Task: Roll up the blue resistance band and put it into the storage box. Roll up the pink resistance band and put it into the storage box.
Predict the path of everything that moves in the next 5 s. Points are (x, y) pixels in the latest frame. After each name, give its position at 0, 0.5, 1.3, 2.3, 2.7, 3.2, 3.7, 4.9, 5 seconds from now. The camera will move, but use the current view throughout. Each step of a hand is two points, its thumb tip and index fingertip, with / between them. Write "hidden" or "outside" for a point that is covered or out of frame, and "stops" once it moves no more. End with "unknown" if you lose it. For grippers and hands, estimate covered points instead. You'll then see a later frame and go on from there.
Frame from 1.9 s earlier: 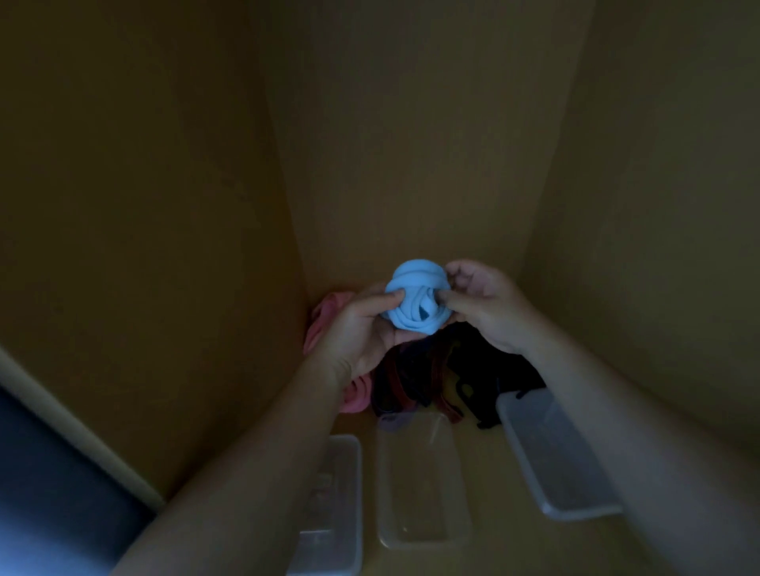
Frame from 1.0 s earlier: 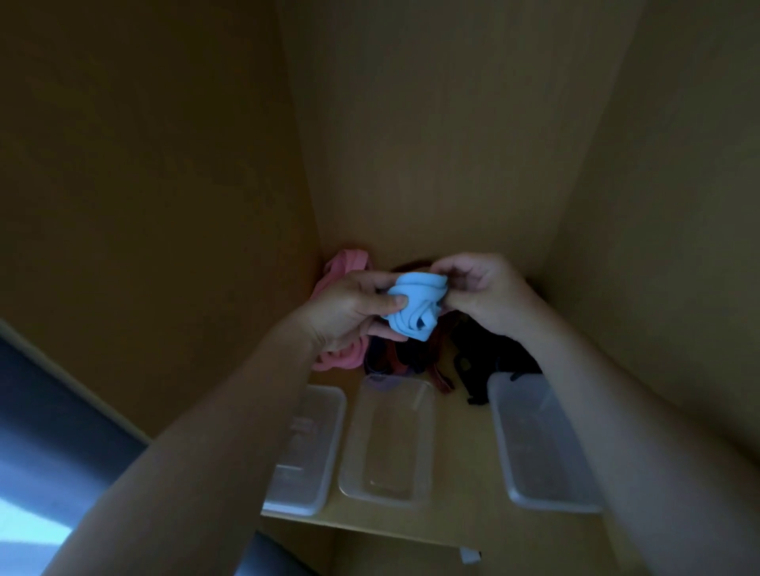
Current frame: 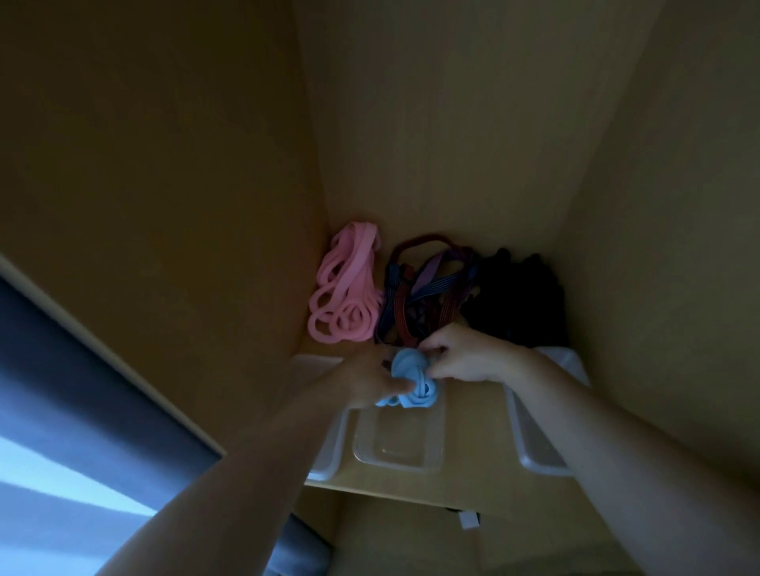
blue resistance band: (411, 379) (418, 378) (415, 375) (383, 381) stops
clear plastic storage box: (400, 416) (400, 416) (405, 402) (378, 405) stops
left hand: (414, 384)/(413, 361) (398, 368)/(408, 349) (376, 357)/(377, 367) (363, 366)/(372, 359) (368, 364)/(376, 364) (473, 411)/(484, 412) (479, 419)/(510, 400) (421, 386)/(430, 397) (420, 388)/(430, 399)
right hand: (425, 376)/(411, 365) (415, 383)/(413, 363) (414, 349)/(414, 344) (414, 392)/(435, 399) (447, 366)/(462, 379) (513, 381)/(520, 407) (512, 371)/(513, 393) (537, 377)/(531, 358) (538, 375)/(533, 351)

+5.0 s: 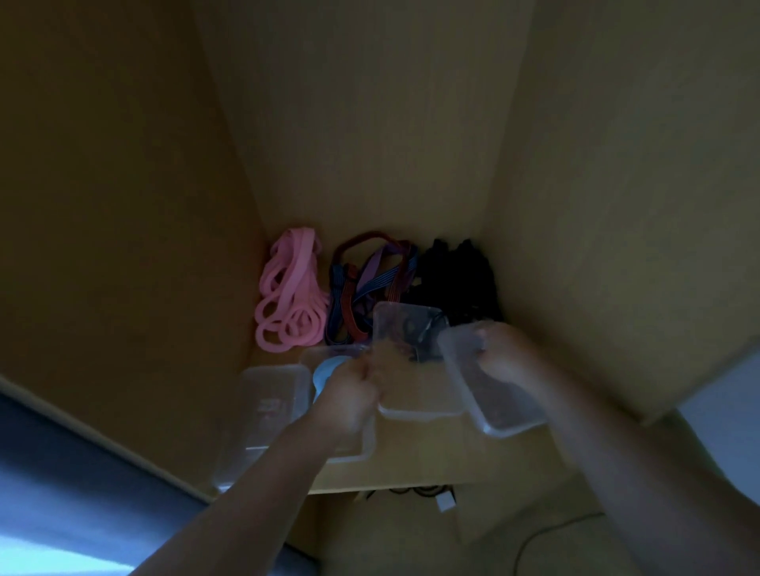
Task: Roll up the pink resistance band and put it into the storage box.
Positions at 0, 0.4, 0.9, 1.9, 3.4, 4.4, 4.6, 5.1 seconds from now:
bunch of pink resistance bands: (290, 287) (290, 287) (290, 287) (290, 287) (282, 276) (288, 275) (300, 263) (295, 218)
clear plastic storage box: (414, 361) (432, 370) (443, 361) (430, 375) (390, 361) stops
left hand: (372, 378)/(382, 386) (390, 389)/(389, 401) (396, 373)/(398, 370) (387, 393)/(383, 365) (263, 356)/(277, 356) (268, 334)/(279, 324) (268, 310)/(277, 301) (294, 176)/(297, 175)
right hand: (479, 348)/(473, 327) (453, 318)/(436, 306) (456, 275)/(454, 266) (407, 319)/(397, 318) (277, 328)/(275, 317) (309, 259)/(297, 266) (316, 225)/(299, 227) (296, 143)/(276, 147)

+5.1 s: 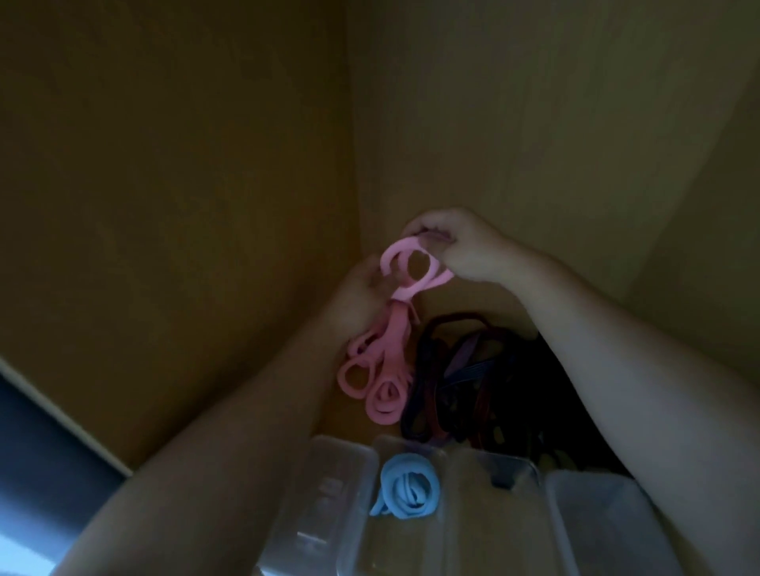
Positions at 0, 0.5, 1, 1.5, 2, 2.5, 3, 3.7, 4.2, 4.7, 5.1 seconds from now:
bunch of pink resistance bands: (400, 303) (398, 217) (381, 264) (331, 308) (307, 365) (314, 378) (340, 337) (384, 203) (434, 204) (455, 208) (456, 233)
left hand: (410, 267)/(413, 264) (383, 143)/(399, 160) (395, 136)/(411, 131) (337, 281)/(331, 262) (312, 342)/(305, 335) (311, 362)/(303, 345) (343, 283)/(353, 264) (354, 69)/(388, 77) (414, 45)/(456, 67) (482, 138)/(486, 112) (477, 140)/(499, 146)
right hand: (419, 236)/(400, 239) (400, 193)/(418, 179) (398, 163)/(397, 173) (389, 316)/(383, 320) (366, 364)/(357, 369) (355, 378)/(351, 388) (409, 220)/(395, 209) (492, 20)/outside (441, 32)/(431, 13) (474, 26)/outside (480, 51)/(479, 37)

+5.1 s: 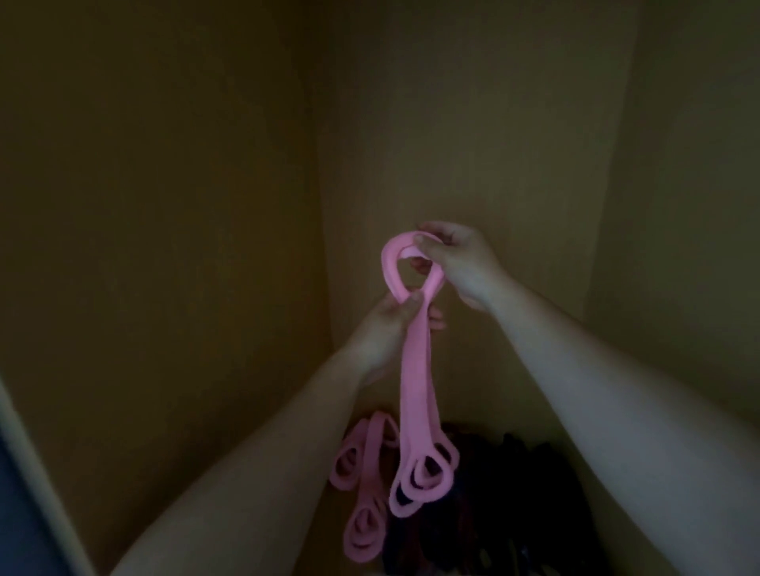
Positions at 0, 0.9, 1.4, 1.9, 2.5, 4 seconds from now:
bunch of pink resistance bands: (416, 362) (423, 393) (461, 409) (427, 381) (411, 369) (432, 410)
left hand: (422, 294)/(438, 297) (418, 314)/(426, 303) (404, 340)/(414, 333) (397, 357)/(401, 322) (403, 339)/(411, 334) (428, 421)/(419, 373)
right hand: (417, 239)/(415, 227) (421, 376)/(419, 365) (435, 378)/(434, 372) (418, 359)/(408, 344) (402, 386)/(397, 374) (424, 397)/(424, 368)

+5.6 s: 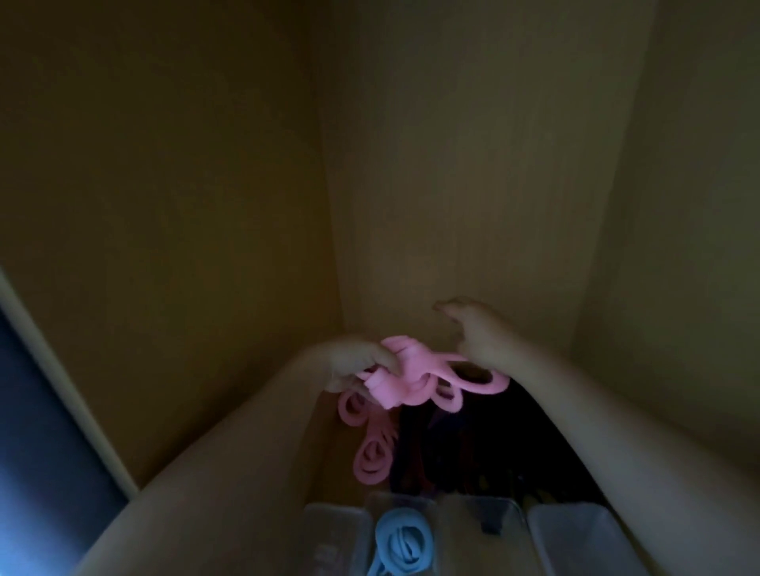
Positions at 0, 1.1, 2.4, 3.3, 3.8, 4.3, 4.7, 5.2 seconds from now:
bunch of pink resistance bands: (411, 372) (412, 343) (484, 443) (489, 573) outside (502, 574) (497, 571) (491, 565)
left hand: (397, 373)/(397, 367) (409, 355)/(414, 341) (480, 447)/(457, 454) outside/(483, 528) unknown
right hand: (459, 336)/(431, 304) (447, 352)/(435, 306) (492, 455)/(477, 421) (492, 558)/(482, 527) (499, 574)/(490, 530) (508, 563)/(493, 552) (500, 541)/(490, 537) (441, 473)/(434, 465)

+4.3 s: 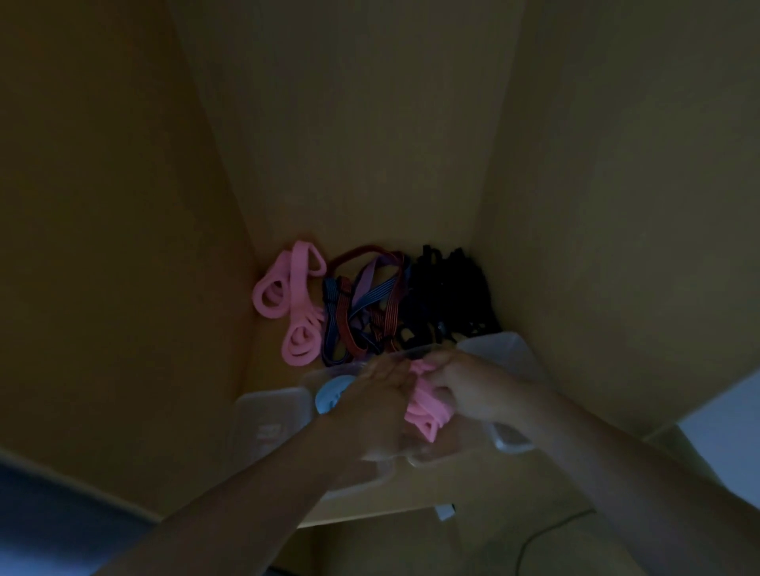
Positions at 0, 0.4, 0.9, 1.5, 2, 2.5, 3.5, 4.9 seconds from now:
single pink resistance band: (302, 300) (302, 300) (302, 300) (302, 300) (293, 295) (290, 295) (281, 146) hidden
left hand: (432, 436)/(422, 356) (409, 410)/(413, 359) (298, 378)/(300, 369) (263, 377)/(274, 367) (263, 367)/(270, 361) (267, 367)/(265, 358) (293, 203)/(282, 193) unknown
right hand: (432, 392)/(419, 388) (425, 377)/(416, 377) (368, 336)/(360, 331) (316, 360)/(299, 343) (301, 355)/(303, 342) (293, 328)/(299, 333) (282, 58)/(275, 71) (287, 245)/(287, 249)

